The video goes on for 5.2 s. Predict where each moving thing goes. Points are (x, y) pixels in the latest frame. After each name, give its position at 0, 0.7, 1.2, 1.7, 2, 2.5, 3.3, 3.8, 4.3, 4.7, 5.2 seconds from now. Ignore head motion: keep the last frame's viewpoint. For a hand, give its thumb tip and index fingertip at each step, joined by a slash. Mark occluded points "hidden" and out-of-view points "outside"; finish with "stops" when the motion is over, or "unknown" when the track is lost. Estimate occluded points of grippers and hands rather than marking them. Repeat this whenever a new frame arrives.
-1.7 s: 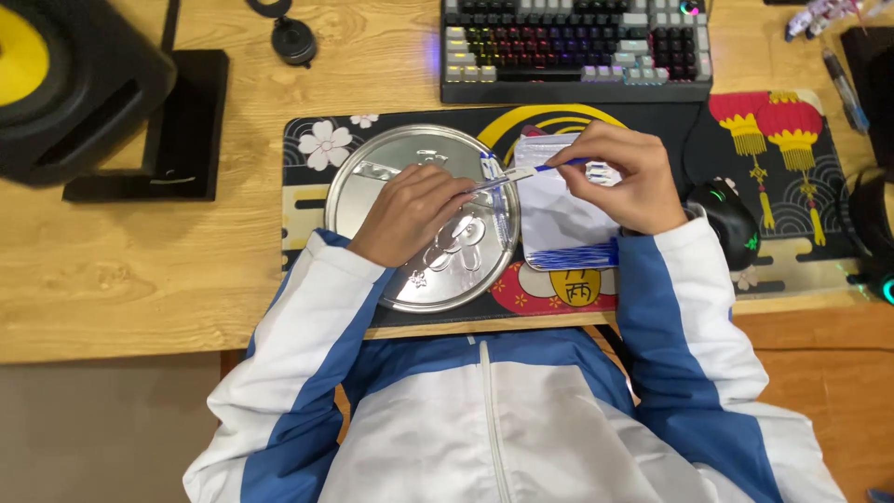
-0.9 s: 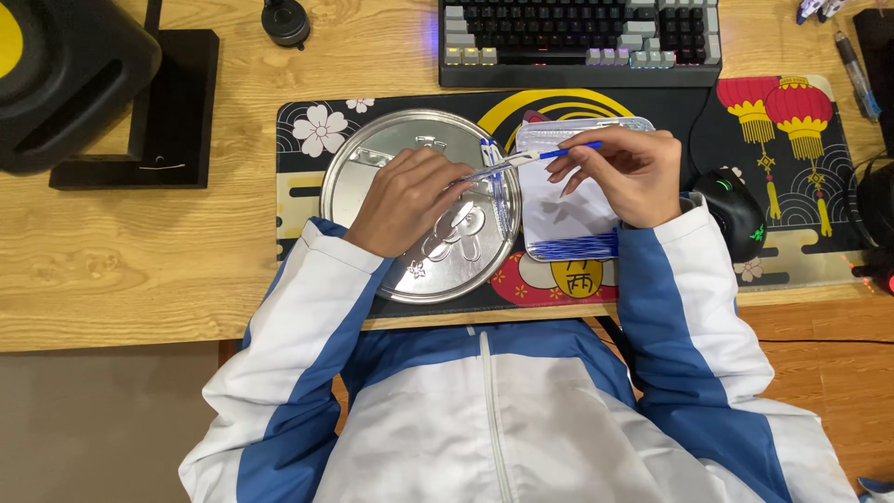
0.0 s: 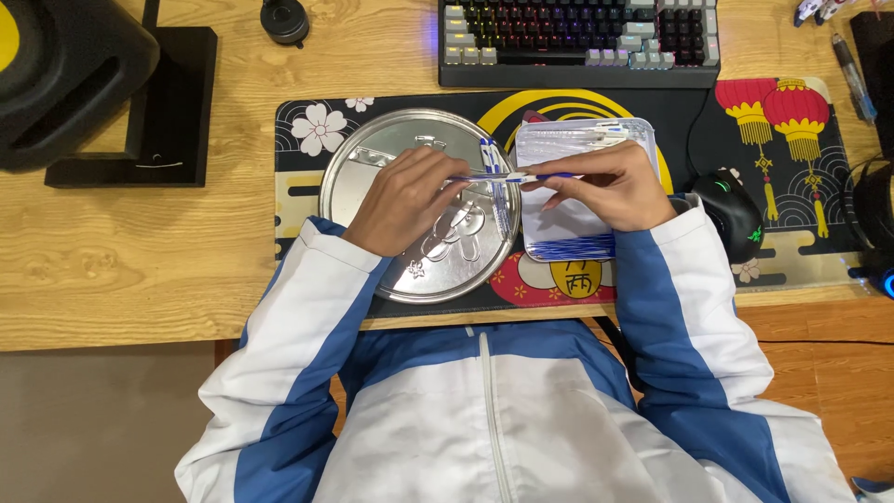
clear pen barrel with white clip: (486, 177) (499, 199) (508, 198) (466, 163) (456, 190) (482, 190) (484, 194) (486, 191) stops
left hand: (461, 183)/(470, 173) (464, 191)/(476, 189) (478, 200)/(491, 191) (462, 195)/(472, 135) (465, 219)/(458, 173) (481, 207)/(483, 166) (475, 198)/(483, 178) (474, 200)/(478, 174) (481, 206)/(487, 180) (477, 212)/(482, 162) (480, 210)/(485, 167)
right hand: (545, 180)/(533, 167) (535, 218)/(507, 205) (507, 201)/(497, 193) (553, 144)/(552, 109) (579, 131)/(558, 127) (565, 141)/(542, 139) (561, 148)/(541, 147) (555, 153)/(535, 151) (551, 155)/(531, 154) (557, 150)/(541, 146) (583, 141)/(567, 138)

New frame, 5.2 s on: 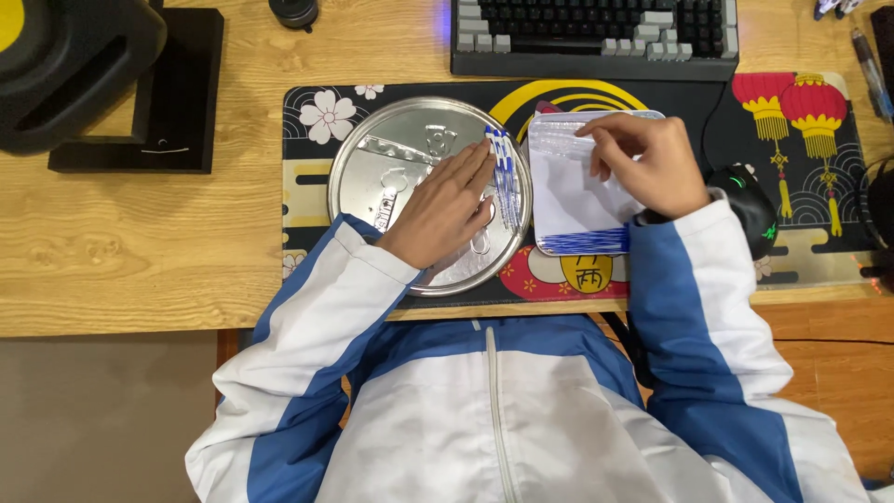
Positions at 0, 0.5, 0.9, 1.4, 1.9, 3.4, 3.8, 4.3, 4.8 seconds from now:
clear pen barrel with white clip: hidden (583, 159) (583, 159) (583, 159) (578, 163) (523, 171) stops
left hand: (490, 203)/(496, 159) (494, 203)/(497, 161) (496, 190)/(506, 169) (495, 191)/(500, 174) (494, 192)/(502, 178) (489, 185)/(498, 172) stops
right hand: (598, 134)/(581, 130) (643, 230)/(625, 204) (633, 204)/(627, 194) (618, 171)/(624, 158) (606, 178)/(613, 166) (664, 109)/(666, 105) (661, 125)/(665, 114) (641, 185)/(644, 171) (648, 147)/(652, 142)

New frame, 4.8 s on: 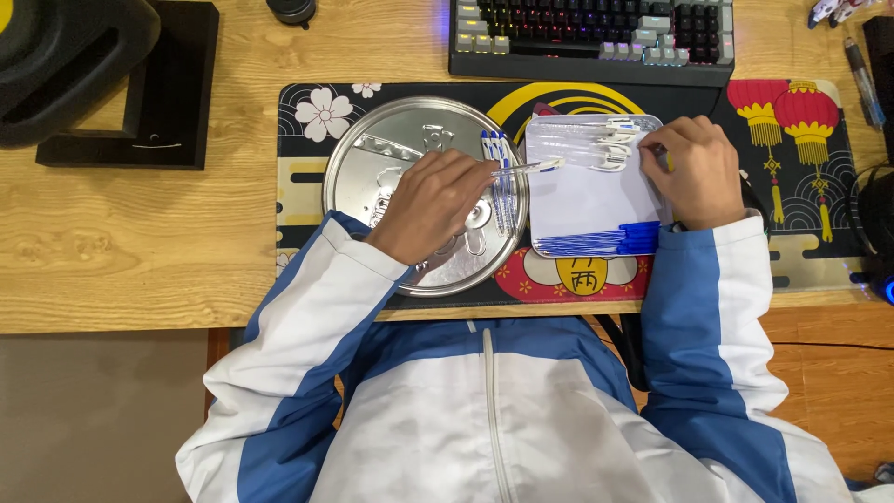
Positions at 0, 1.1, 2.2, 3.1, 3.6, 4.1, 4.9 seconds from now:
clear pen barrel with white clip: (515, 170) (529, 181) stops
thin blue ink refill: hidden hidden hidden (579, 251) (581, 248) (611, 219) (673, 160)
left hand: (484, 185)/(495, 171) (496, 190)/(511, 180) stops
right hand: (644, 150)/(648, 145) (575, 170)/(587, 169) (603, 173)/(602, 173) (557, 253)/(552, 234) (559, 248)/(553, 238) (588, 193)/(576, 187) (618, 168)/(608, 164)

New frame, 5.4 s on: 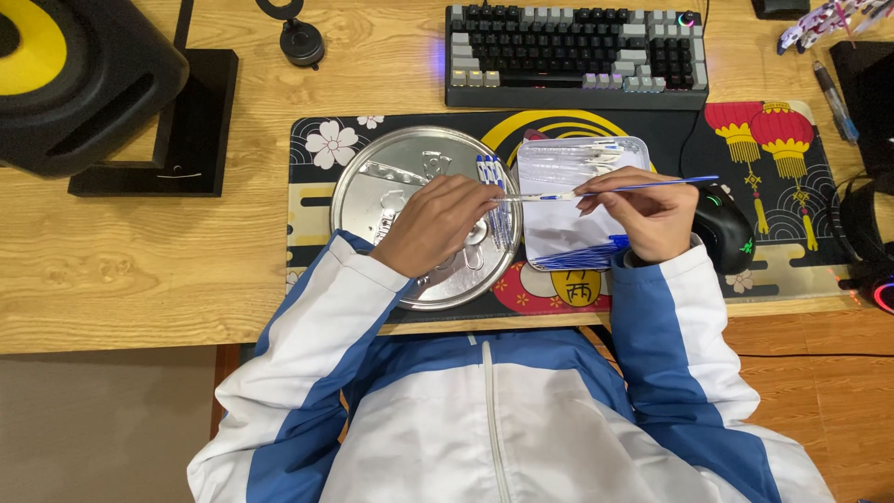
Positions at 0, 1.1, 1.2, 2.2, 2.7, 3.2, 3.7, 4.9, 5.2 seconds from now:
clear pen barrel with white clip: (527, 198) (521, 200) (516, 198) (511, 197) (513, 197) (509, 185) (508, 187) (520, 208) (518, 208)
thin blue ink refill: (647, 184) (617, 189) (608, 178) hidden hidden hidden hidden hidden hidden
blue pen plunger: hidden hidden hidden (643, 242) (602, 174) (583, 181) (582, 181) (572, 218) hidden
right hand: (598, 193)/(589, 190) (595, 232)/(587, 222) (612, 237)/(601, 226) (637, 248)/(625, 241) (581, 179)/(582, 164) (563, 184)/(563, 179) (563, 187)/(563, 182) (583, 225)/(523, 213) (558, 221)/(529, 223)

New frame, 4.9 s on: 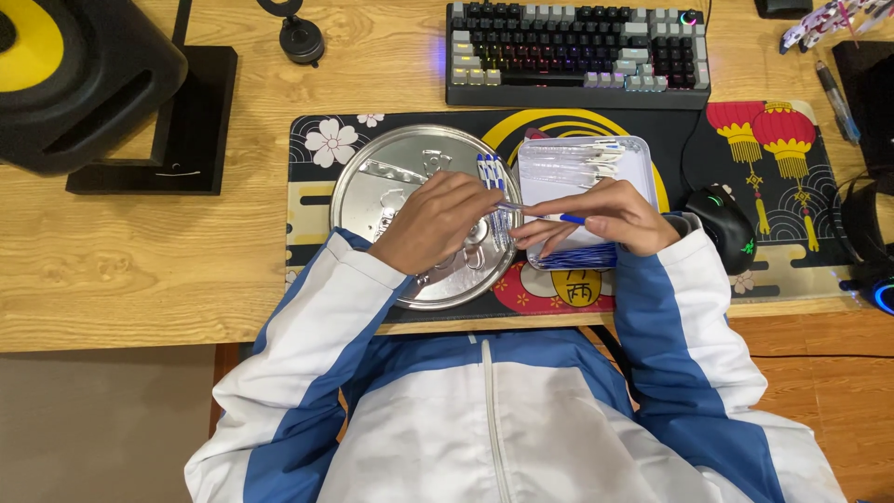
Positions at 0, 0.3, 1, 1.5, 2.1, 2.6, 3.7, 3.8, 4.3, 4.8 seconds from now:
clear pen barrel with white clip: (520, 208) (517, 209) (518, 206) (509, 212) (445, 191) (465, 199) (478, 201) stops
left hand: (481, 209)/(503, 198) (484, 211)/(503, 200) (487, 214)/(503, 202) (499, 223)/(516, 199) (464, 188)/(435, 161) (465, 202)/(468, 193) (477, 205)/(473, 199) (477, 205)/(475, 193) (484, 218)/(474, 180) (485, 218)/(478, 176)
right hand: (582, 227)/(522, 214) (558, 222)/(528, 223) (525, 215)/(508, 203) (526, 217)/(510, 172) (556, 174)/(533, 153) (555, 173)/(530, 159) (543, 185)/(513, 178) (542, 185)/(512, 179) (537, 183)/(519, 209) (541, 186)/(517, 196)

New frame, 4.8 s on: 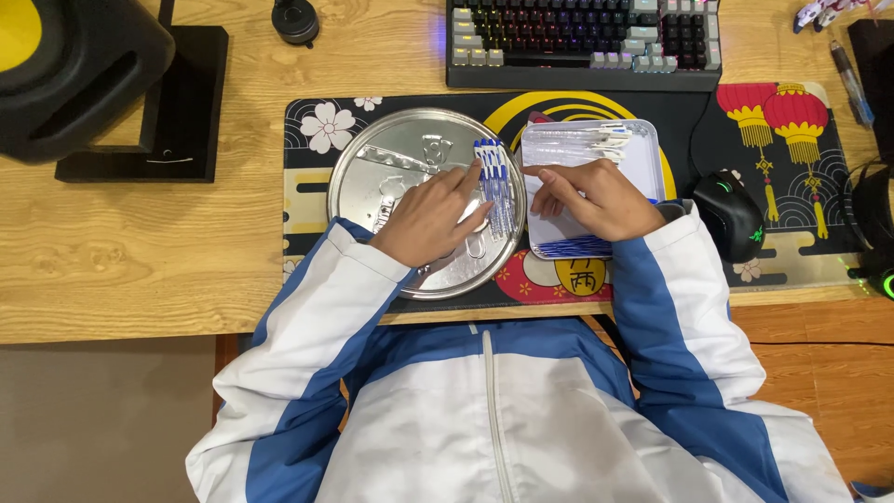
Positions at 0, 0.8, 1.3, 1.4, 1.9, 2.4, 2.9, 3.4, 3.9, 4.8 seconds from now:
clear pen barrel with white clip: hidden (573, 168) (573, 168) (573, 168) (573, 168) (575, 166) (543, 185) (536, 196) (533, 193) (532, 183)
left hand: (487, 205)/(479, 162) (484, 202)/(482, 159) (482, 196)/(485, 163) (482, 194)/(485, 161) (481, 198)/(484, 167) (468, 195)/(484, 170) (501, 197)/(512, 169) (493, 192)/(499, 186) stops
right hand: (545, 172)/(520, 182) (620, 194)/(617, 183) (636, 209)/(629, 197) (626, 214)/(620, 204) (609, 175)/(621, 165) (606, 178)/(622, 163) (580, 189)/(588, 179) (569, 207)/(579, 200) (612, 199)/(626, 183) (619, 178)/(625, 167)

